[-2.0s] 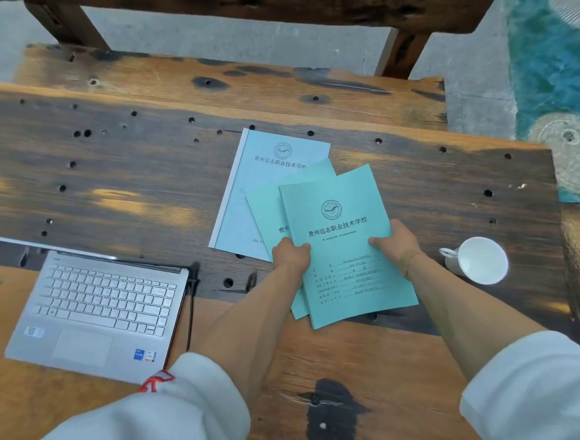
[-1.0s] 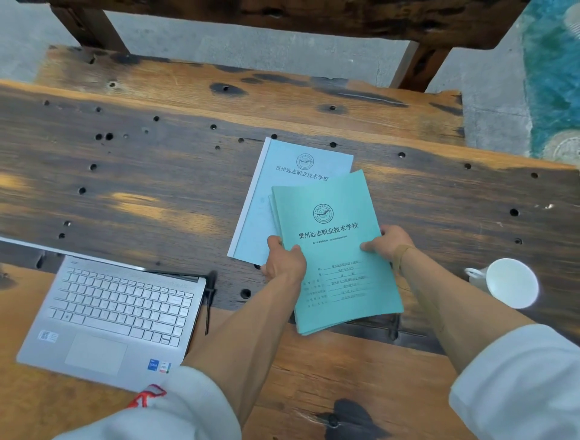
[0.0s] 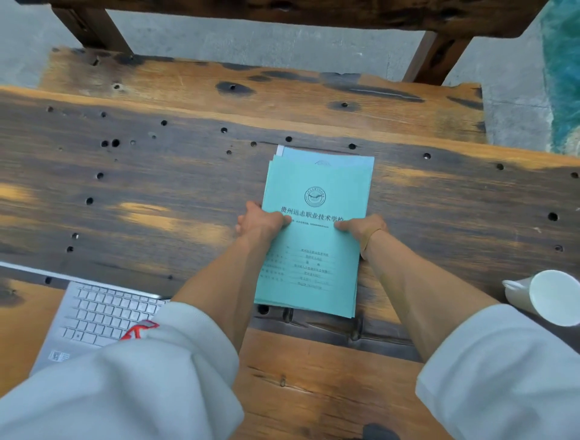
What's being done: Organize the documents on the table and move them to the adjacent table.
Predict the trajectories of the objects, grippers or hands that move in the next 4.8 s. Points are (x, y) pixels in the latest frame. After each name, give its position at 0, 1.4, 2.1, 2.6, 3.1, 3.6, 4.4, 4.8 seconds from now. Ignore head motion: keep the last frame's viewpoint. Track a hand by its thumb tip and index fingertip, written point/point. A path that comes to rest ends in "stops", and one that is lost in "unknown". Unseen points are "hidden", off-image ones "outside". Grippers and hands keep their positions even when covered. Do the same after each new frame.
green booklet: (311, 236) outside outside outside outside outside outside outside
light blue booklet: (328, 160) outside outside outside outside outside outside hidden
left hand: (291, 217)/(264, 212) outside outside outside outside outside/(288, 434) outside outside
right hand: (330, 225)/(352, 227) outside outside outside outside outside outside outside

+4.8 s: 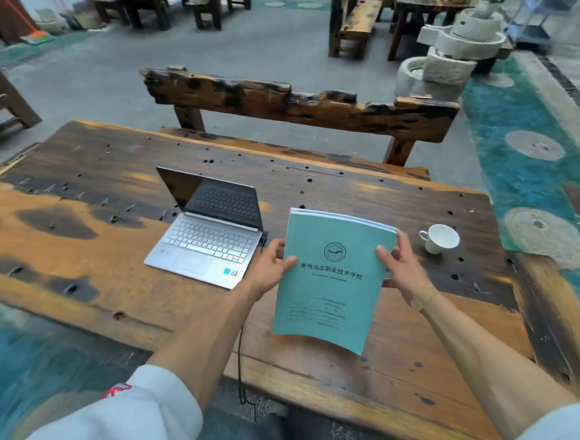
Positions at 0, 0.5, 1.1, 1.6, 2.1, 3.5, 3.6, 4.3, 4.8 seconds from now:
green booklet: (332, 280) (257, 342) (162, 415) outside outside outside outside outside outside
left hand: (292, 258)/(291, 247) (194, 339)/(187, 325) outside outside outside outside outside outside outside
right hand: (377, 248)/(381, 232) (279, 286)/(280, 268) (121, 360)/(122, 340) outside outside outside outside outside outside

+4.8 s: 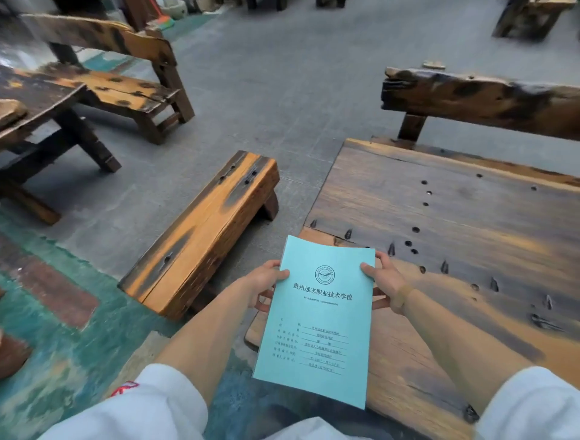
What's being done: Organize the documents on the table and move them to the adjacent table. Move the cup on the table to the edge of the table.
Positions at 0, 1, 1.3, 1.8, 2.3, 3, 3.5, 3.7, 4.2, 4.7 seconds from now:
left hand: (288, 271)/(286, 265) (298, 262)/(298, 259) (301, 264)/(299, 262) (300, 267)/(295, 262) (325, 242)/(323, 220) (550, 353)/(568, 302) outside outside unknown
right hand: (363, 265)/(368, 255) (360, 266)/(368, 261) (361, 270)/(370, 264) (365, 276)/(371, 268) (376, 268)/(401, 260) outside unknown

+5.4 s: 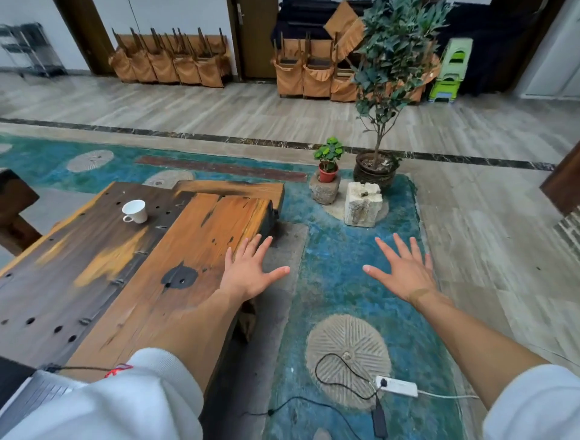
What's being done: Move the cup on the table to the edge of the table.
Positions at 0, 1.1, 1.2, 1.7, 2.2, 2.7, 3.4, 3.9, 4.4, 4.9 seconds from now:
white cup: (135, 211) (135, 211) (135, 211) (135, 211) (135, 211) (135, 211) (135, 211) (137, 209) (153, 190) (188, 186)
left hand: (289, 265)/(270, 235) (253, 174)/(239, 165) (244, 170)/(229, 163) (191, 169)/(170, 168) (157, 179)/(129, 188) (146, 198)/(121, 209) (134, 217)/(121, 221) (129, 217)/(128, 219) (148, 198)/(148, 201) (183, 193)/(182, 195)
right hand: (365, 264)/(379, 237) (300, 169)/(307, 156) (287, 164)/(293, 152) (222, 156)/(221, 146) (182, 160)/(173, 154) (166, 176)/(156, 172) (147, 207)/(134, 201) (146, 209)/(132, 201) (166, 190)/(148, 182) (201, 188)/(181, 178)

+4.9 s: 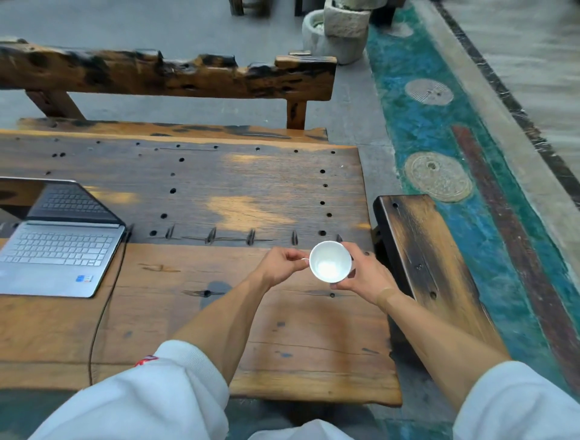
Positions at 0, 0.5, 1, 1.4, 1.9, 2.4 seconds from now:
white cup: (330, 262) (372, 303) (389, 339) (381, 360) (381, 373) (382, 374)
left hand: (309, 263)/(310, 260) (351, 308)/(350, 304) (369, 345)/(366, 341) (361, 362)/(358, 357) (360, 373)/(360, 369) (365, 379)/(360, 369)
right hand: (330, 288)/(338, 246) (381, 336)/(379, 286) (398, 371)/(392, 319) (390, 390)/(387, 341) (385, 399)/(388, 356) (390, 407)/(389, 353)

